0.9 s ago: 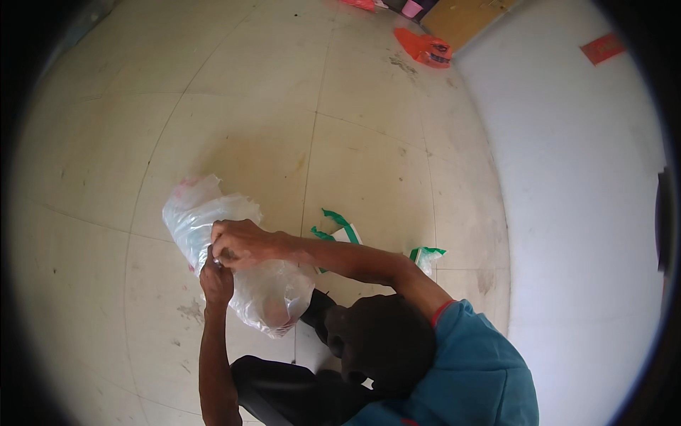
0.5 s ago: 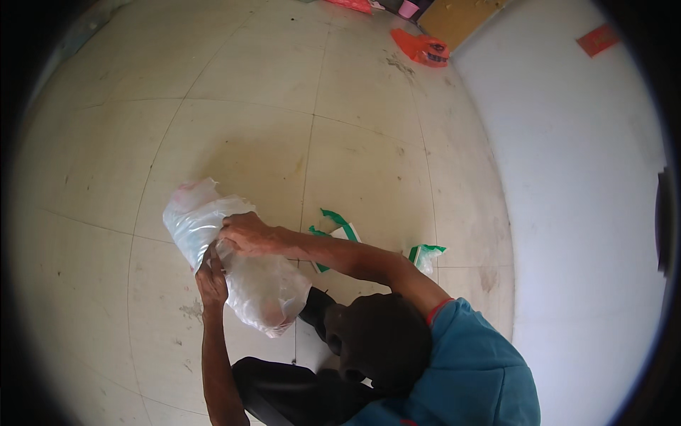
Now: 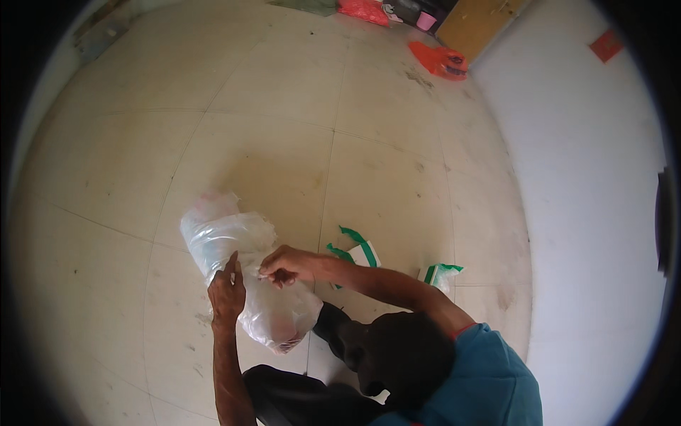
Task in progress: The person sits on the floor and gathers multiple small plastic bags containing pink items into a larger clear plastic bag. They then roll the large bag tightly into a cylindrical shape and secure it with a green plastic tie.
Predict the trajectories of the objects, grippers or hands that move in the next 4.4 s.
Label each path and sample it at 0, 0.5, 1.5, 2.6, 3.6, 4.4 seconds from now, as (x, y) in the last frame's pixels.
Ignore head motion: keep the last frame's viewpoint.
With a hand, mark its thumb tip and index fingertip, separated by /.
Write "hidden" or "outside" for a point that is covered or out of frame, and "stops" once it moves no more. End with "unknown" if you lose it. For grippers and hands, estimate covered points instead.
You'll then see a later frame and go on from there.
white box with green tape: (359, 257) (359, 257) (359, 257) (359, 257) (428, 277) (405, 279)
left hand: (235, 268)/(233, 254) (243, 278)/(237, 266) (226, 278)/(226, 272) (240, 286)/(232, 278) (229, 285)/(202, 291) (254, 285)/(223, 284)
right hand: (262, 271)/(263, 276) (246, 293)/(249, 297) (236, 275)/(240, 264) (263, 246)/(261, 236) (417, 292)/(420, 290) (399, 295)/(404, 297)

